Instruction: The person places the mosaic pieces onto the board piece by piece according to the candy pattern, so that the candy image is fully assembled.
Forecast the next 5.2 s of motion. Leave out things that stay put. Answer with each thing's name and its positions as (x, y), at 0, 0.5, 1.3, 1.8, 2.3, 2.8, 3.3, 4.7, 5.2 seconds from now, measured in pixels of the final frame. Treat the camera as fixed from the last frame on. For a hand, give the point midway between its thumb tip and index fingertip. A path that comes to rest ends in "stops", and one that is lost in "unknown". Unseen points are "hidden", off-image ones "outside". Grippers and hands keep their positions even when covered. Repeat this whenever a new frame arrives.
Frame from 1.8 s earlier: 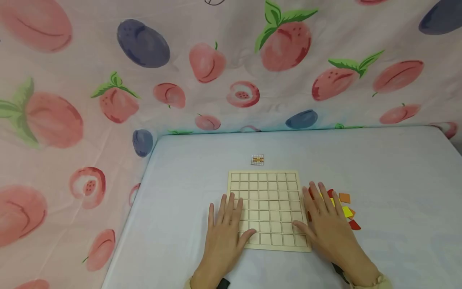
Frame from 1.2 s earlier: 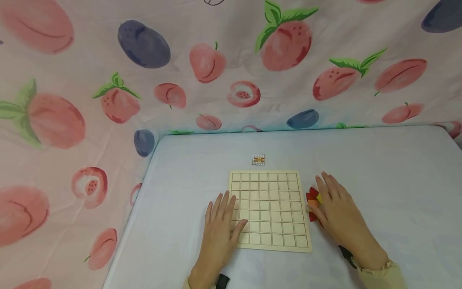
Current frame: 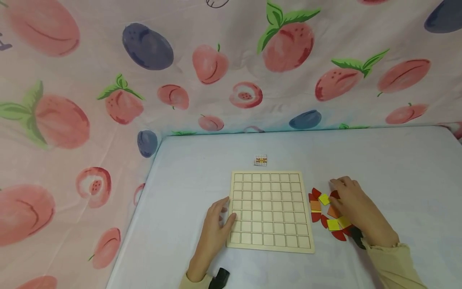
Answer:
red quarter-circle mosaic piece: (334, 195) (334, 195) (331, 194) (323, 190) (304, 196) (298, 197) stops
right hand: (330, 194) (332, 199) (328, 199) (318, 193) (304, 197) (300, 197) (297, 197) (314, 196) (313, 195)

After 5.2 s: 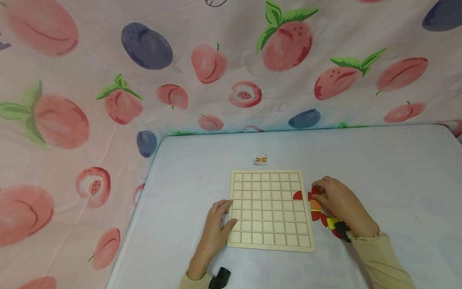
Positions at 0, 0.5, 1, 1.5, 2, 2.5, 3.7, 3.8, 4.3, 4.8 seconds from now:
yellow square mosaic piece: hidden hidden (322, 197) (324, 199) (319, 198) (308, 203) (298, 205) stops
right hand: (313, 194) (316, 197) (323, 201) (323, 204) (319, 202) (310, 205) (300, 205) (301, 204) (308, 195) (310, 194)

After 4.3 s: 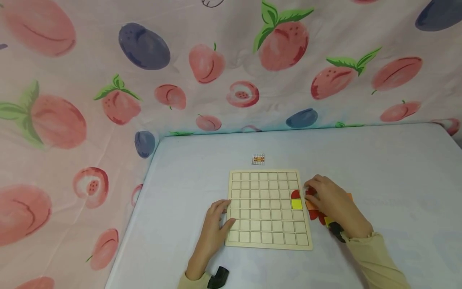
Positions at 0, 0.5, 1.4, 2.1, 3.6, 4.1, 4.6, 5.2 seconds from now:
red quarter-circle mosaic piece: (311, 190) (312, 189) (310, 190) (306, 199) (297, 213) stops
right hand: (306, 194) (308, 193) (306, 193) (305, 204) (301, 218) (299, 217) (307, 209) (308, 204)

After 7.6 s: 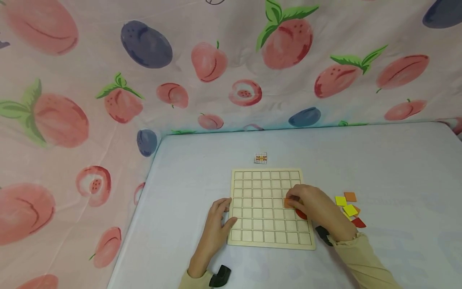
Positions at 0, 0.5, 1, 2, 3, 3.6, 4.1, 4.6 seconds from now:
red quarter-circle mosaic piece: hidden hidden hidden (311, 194) (313, 193) (310, 190) (298, 189) (289, 192)
right hand: (288, 203) (288, 203) (289, 203) (308, 197) (309, 197) (306, 195) (296, 192) (286, 191)

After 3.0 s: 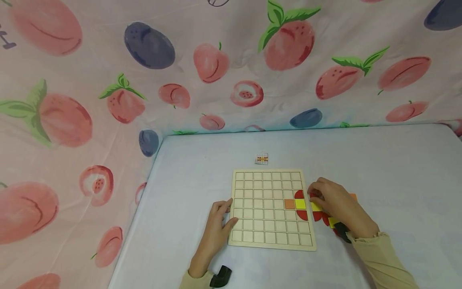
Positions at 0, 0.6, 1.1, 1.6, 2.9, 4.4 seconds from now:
red quarter-circle mosaic piece: (314, 193) (311, 191) (299, 190) (290, 193) stops
right hand: (310, 198) (307, 196) (297, 193) (287, 191) (285, 192) (312, 216)

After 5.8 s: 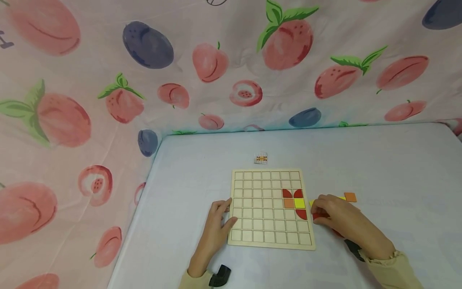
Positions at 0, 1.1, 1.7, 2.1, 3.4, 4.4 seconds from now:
red quarter-circle mosaic piece: (318, 215) (300, 212) (290, 212) stops
right hand: (313, 219) (299, 214) (290, 214) (287, 214) (312, 208) (313, 208)

